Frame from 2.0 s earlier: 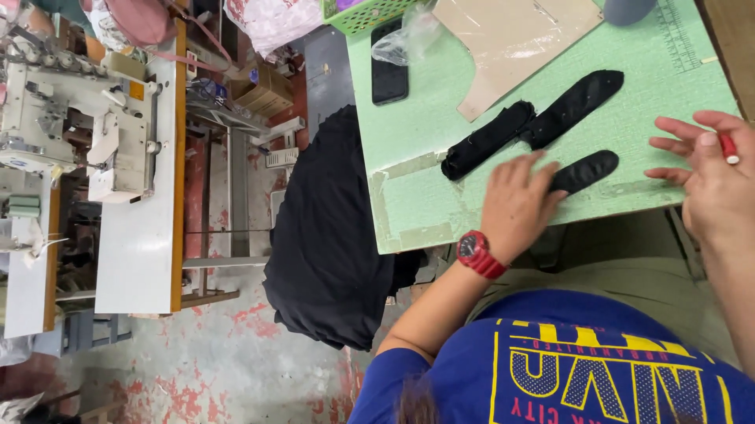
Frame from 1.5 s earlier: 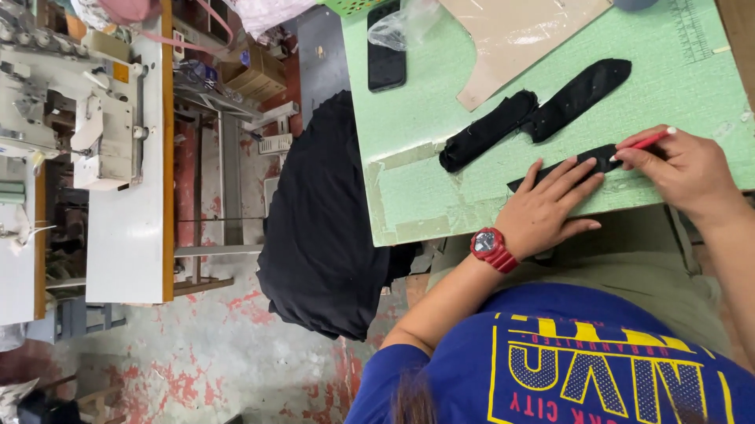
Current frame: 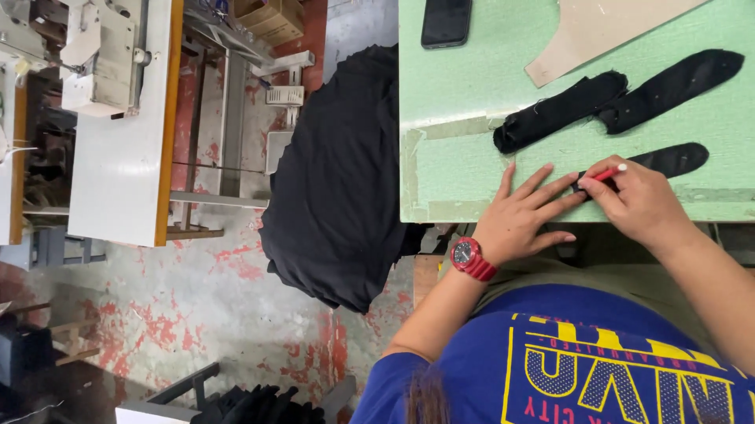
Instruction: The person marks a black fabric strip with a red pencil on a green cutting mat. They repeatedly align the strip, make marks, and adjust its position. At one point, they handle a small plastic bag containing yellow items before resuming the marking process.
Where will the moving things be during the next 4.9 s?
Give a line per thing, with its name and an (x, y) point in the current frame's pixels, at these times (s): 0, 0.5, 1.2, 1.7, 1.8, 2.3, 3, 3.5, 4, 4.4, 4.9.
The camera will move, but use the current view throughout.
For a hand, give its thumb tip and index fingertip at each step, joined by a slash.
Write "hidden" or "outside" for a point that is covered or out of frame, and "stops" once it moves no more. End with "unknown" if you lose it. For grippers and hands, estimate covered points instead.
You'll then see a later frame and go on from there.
red pencil: (602, 177) (643, 164) (671, 160) (717, 156) (729, 152) (663, 93) (615, 85) (601, 83) (601, 81) (633, 77) outside
black fabric strip: (632, 172) (625, 175) (623, 177) (617, 171) (632, 162) (687, 91) stops
black fabric strip: (560, 111) (560, 111) (560, 111) (560, 111) (560, 111) (560, 111) (572, 108) (572, 108) (571, 107) (593, 82) (653, 189)
left hand: (573, 237)/(583, 192) (575, 235)/(584, 193) (575, 234)/(583, 193) (585, 170)/(571, 177) (598, 162)/(583, 171) (561, 128)/(554, 114) (554, 123)/(550, 120) (550, 124)/(545, 122) (563, 110)/(545, 113) (568, 96)/(562, 97) (636, 185)/(622, 157)
right hand: (586, 182)/(588, 183) (620, 169)/(624, 175) (645, 159)/(665, 168) (686, 156)/(691, 158) (696, 143)/(706, 146) (635, 95)/(640, 94) (612, 108)/(596, 90) (613, 100)/(601, 93) (589, 107)/(590, 91) (620, 87)/(617, 67) outside

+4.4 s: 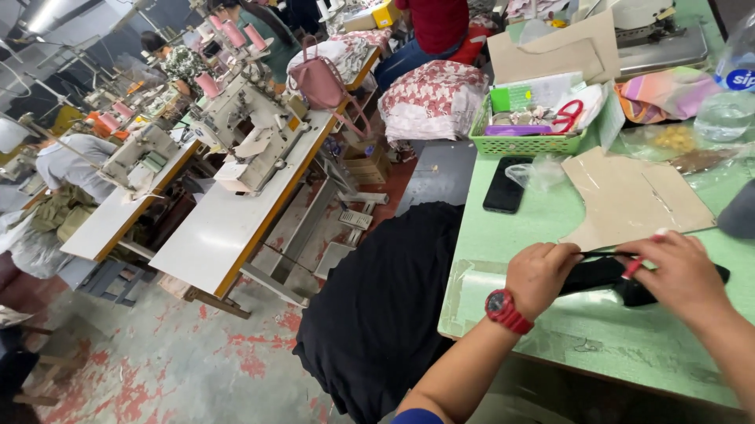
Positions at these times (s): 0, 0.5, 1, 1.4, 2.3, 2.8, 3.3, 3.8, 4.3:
red pencil: (636, 264) outside (718, 343) (704, 347) (612, 339) (651, 339) (681, 338) (725, 327) (733, 340)
black fabric strip: (599, 252) (650, 339) (643, 335) (642, 338) (635, 329) (621, 331) (626, 330) (635, 331) (651, 324)
left hand: (581, 256)/(576, 255) (640, 341)/(627, 316) (664, 410)/(669, 354) (660, 407)/(669, 355) (591, 386)/(595, 349) (591, 383)/(593, 351) (592, 383)/(593, 351) (591, 373)/(590, 342) (622, 325)/(608, 325)
right hand: (626, 268)/(623, 255) outside (692, 339)/(689, 344) (683, 342)/(693, 350) (597, 340)/(602, 345) (626, 338)/(633, 347) (653, 334)/(660, 346) (691, 322)/(698, 333) (705, 338)/(705, 333)

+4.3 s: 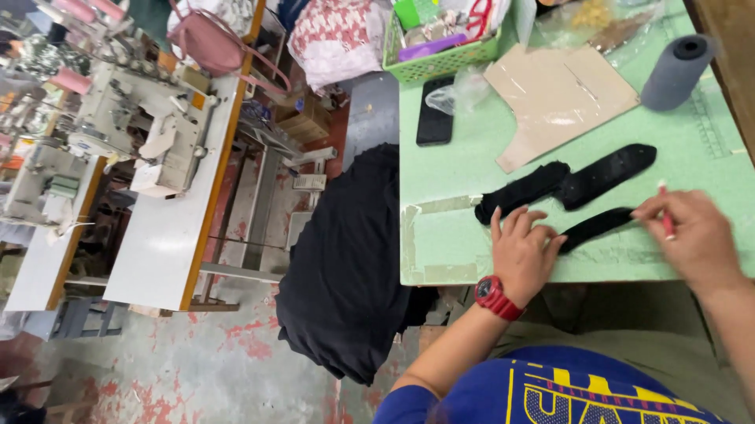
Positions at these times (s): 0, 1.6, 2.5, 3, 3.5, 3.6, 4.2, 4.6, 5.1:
red pencil: (667, 214) hidden (633, 163) (621, 217) (628, 219) (630, 221) (622, 223) (599, 234) (578, 242)
black fabric strip: (589, 228) (593, 170) stops
clear plastic bag of yellow snacks: (590, 16) (577, 11) (552, 182) (514, 193) (521, 201) (526, 201) (530, 210) (525, 218) (519, 227)
left hand: (564, 233)/(552, 236) (548, 36)/(561, 16) (527, 229)/(482, 181) (491, 213)/(499, 200) (496, 227)/(502, 194) (503, 233)/(498, 193) (483, 222)/(499, 217) (509, 233)/(510, 221) (511, 233)/(511, 223)
right hand: (643, 218)/(642, 214) (670, 110)/(683, 79) (591, 158)/(607, 158) (571, 200)/(592, 184) (592, 201)/(577, 210) (593, 210)/(578, 209) (580, 224)/(569, 204) (559, 239)/(554, 219) (547, 248)/(535, 230)

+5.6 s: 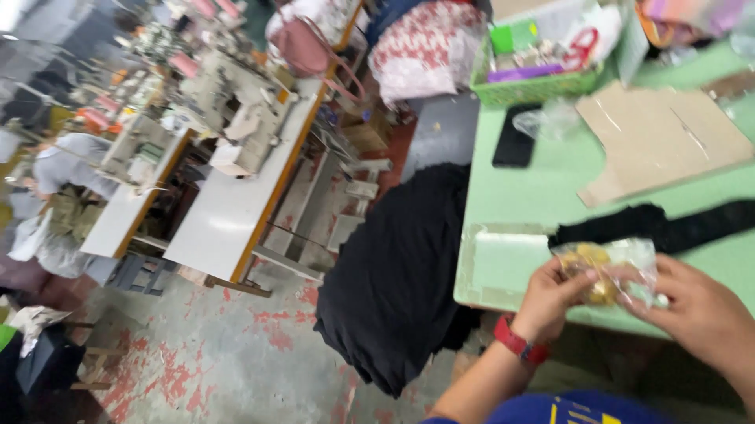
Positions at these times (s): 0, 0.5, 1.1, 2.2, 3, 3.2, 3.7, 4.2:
red pencil: (647, 287) (627, 280) (656, 288) (654, 279) (745, 271) outside outside outside
clear plastic bag of yellow snacks: (604, 270) (596, 262) (610, 261) (603, 257) (576, 202) (560, 153) (570, 154) (575, 155)
yellow snack piece: hidden hidden hidden (607, 275) (673, 193) (697, 252) (729, 227) (750, 211)
left hand: (595, 275)/(593, 264) (589, 261)/(585, 252) (595, 278)/(587, 259) (590, 273)/(580, 258) (544, 211)/(543, 207) (540, 170)/(536, 170) (545, 166)/(522, 161) (519, 279)/(518, 266)
right hand: (626, 305)/(611, 280) (611, 287)/(606, 262) (626, 292)/(626, 267) (620, 285)/(617, 262) (677, 200)/(688, 188) (706, 273)/(714, 247) outside (741, 215)/(749, 208)

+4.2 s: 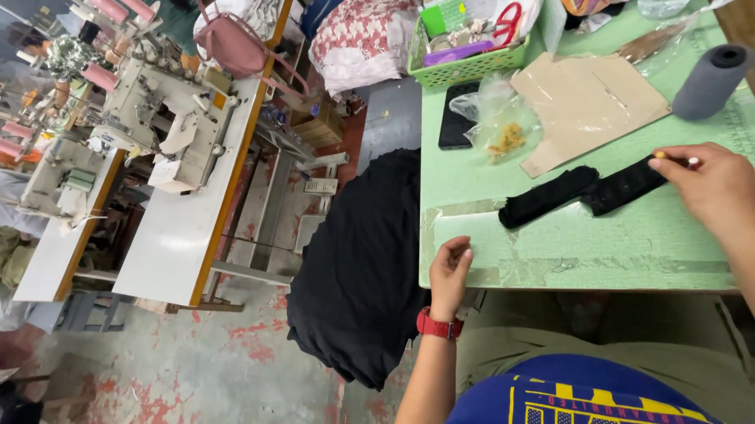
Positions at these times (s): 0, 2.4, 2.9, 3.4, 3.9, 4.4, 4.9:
red pencil: (684, 163) hidden hidden hidden hidden (721, 220) (687, 235)
black fabric strip: (549, 196) (557, 179) (551, 181) (552, 185) (612, 248) stops
left hand: (469, 250)/(467, 238) (565, 189)/(559, 179) (566, 187)/(560, 184) (576, 183)/(578, 181) (574, 250)/(568, 233) (649, 298)/(656, 246) (645, 298)/(657, 248)

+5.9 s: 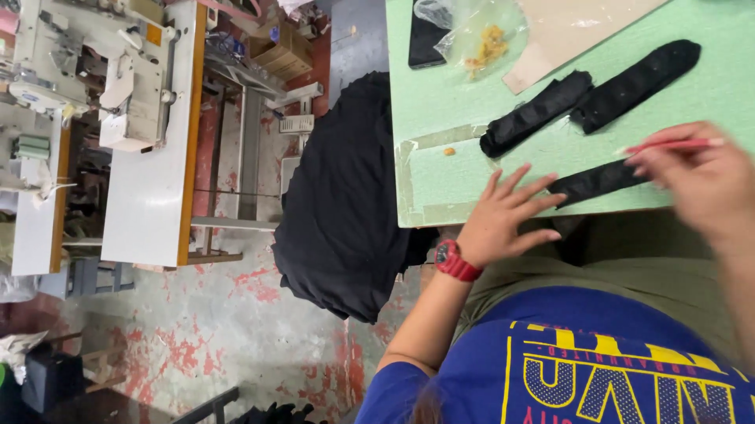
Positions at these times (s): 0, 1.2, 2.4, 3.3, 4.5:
red pencil: (672, 146) (627, 170) (685, 156) (640, 51) (695, 150)
black fabric strip: (597, 181) (604, 181) (612, 179) (637, 93) (646, 80)
black fabric strip: (537, 113) (537, 113) (537, 113) (554, 110) (601, 172)
left hand: (557, 237)/(563, 197) (563, 233)/(573, 204) (564, 183)/(555, 179) (542, 132)/(536, 123) (642, 219)/(638, 177)
right hand: (648, 145)/(654, 142) (609, 176)/(616, 176) (675, 162)/(682, 154) (633, 68)/(635, 51) (704, 132)/(679, 146)

